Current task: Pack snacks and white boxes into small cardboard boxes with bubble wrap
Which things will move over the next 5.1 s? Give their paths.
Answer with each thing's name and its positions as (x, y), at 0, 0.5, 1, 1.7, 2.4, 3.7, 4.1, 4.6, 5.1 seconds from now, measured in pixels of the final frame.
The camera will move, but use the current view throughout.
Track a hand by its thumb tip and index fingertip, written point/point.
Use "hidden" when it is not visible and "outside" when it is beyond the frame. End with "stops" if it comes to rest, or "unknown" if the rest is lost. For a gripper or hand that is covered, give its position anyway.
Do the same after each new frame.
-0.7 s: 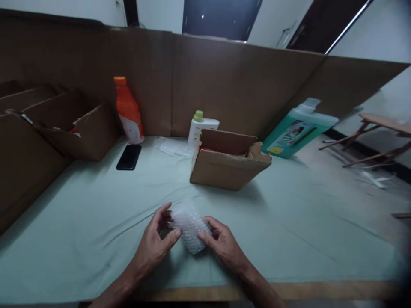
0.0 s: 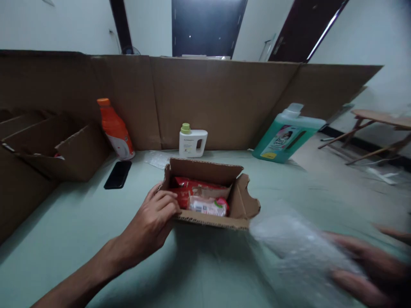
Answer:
small open cardboard box of snacks: (207, 198) (189, 236) (180, 229) (179, 230) (195, 216) (107, 225) (15, 212) (12, 197) (12, 197)
bubble wrap strip: (187, 230) (204, 208) (159, 223) (193, 240) hidden (74, 220) (14, 193) (19, 179) (19, 179)
left hand: (171, 212)/(182, 216) (138, 263)/(154, 257) (136, 262)/(152, 255) (140, 255)/(153, 251) (167, 236)/(160, 205) (66, 231)/(71, 214) outside (10, 237)/outside (42, 249)/(20, 239)

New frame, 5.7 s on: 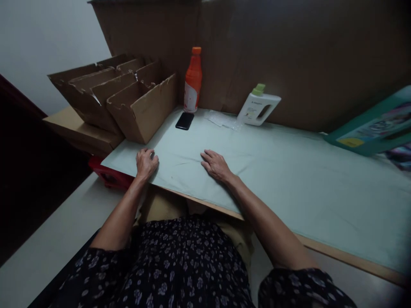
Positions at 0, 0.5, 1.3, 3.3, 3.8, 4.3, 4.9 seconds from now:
bubble wrap strip: hidden hidden hidden hidden hidden (182, 103) (226, 124)
right hand: (203, 163)/(200, 155) (210, 170)/(207, 163) (212, 171)/(208, 164) (209, 162)/(204, 157) (209, 162)/(204, 157) (210, 154)/(207, 148) (234, 118)/(234, 120)

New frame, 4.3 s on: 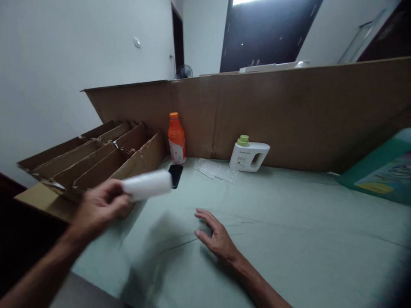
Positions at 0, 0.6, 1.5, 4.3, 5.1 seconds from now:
bubble wrap strip: (146, 185) (211, 190) hidden hidden (196, 158)
bubble wrap strip: hidden hidden hidden (102, 139) (207, 168)
left hand: (122, 199)/(122, 192) (179, 207)/(179, 201) (176, 202)/(182, 197) stops
right hand: (196, 234)/(192, 221) (216, 184)/(219, 180) unknown

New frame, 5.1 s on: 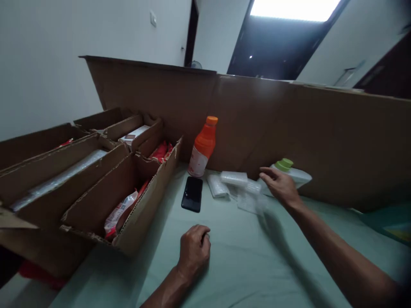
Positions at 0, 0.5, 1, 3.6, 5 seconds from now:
long bubble wrap sheet: (61, 180) (61, 180) (26, 105) (238, 180) (238, 180)
right hand: (259, 172)/(258, 172) (70, 152)/(69, 152) (87, 118)/(89, 117) (76, 95)/(74, 97) unknown

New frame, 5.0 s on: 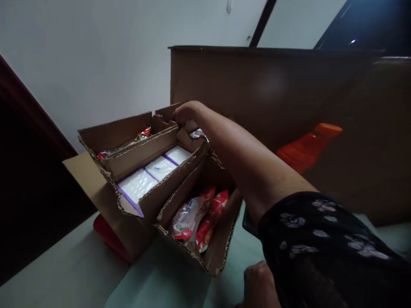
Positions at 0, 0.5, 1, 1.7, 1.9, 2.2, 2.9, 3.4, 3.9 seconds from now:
small open cardboard box of snacks: (196, 218) (196, 218) (196, 218) (196, 218) (196, 218) (196, 218) (196, 218) (222, 266) outside
bubble wrap strip: hidden hidden (202, 89) outside (373, 303) (357, 264) (381, 294) stops

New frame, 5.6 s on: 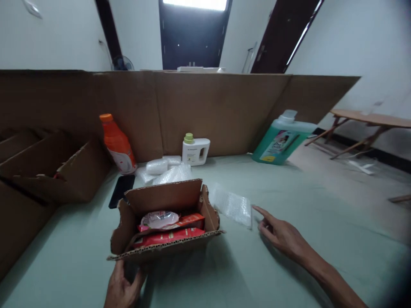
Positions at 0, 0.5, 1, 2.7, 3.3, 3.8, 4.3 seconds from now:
small open cardboard box of snacks: (167, 227) (158, 227) (167, 223) (174, 198) (174, 198) (174, 198) (175, 193)
bubble wrap strip: (232, 205) (232, 205) (232, 205) (235, 204) (211, 244) (177, 300) (174, 280)
left hand: (142, 261)/(135, 245) (140, 273)/(128, 253) (145, 271)/(133, 253) (151, 241)/(134, 223) (205, 290)/(207, 272) (162, 262)/(152, 238) (157, 238)/(153, 221)
right hand: (259, 224)/(248, 211) (209, 199)/(202, 192) (202, 193)/(195, 193) (228, 227)/(222, 212) unknown

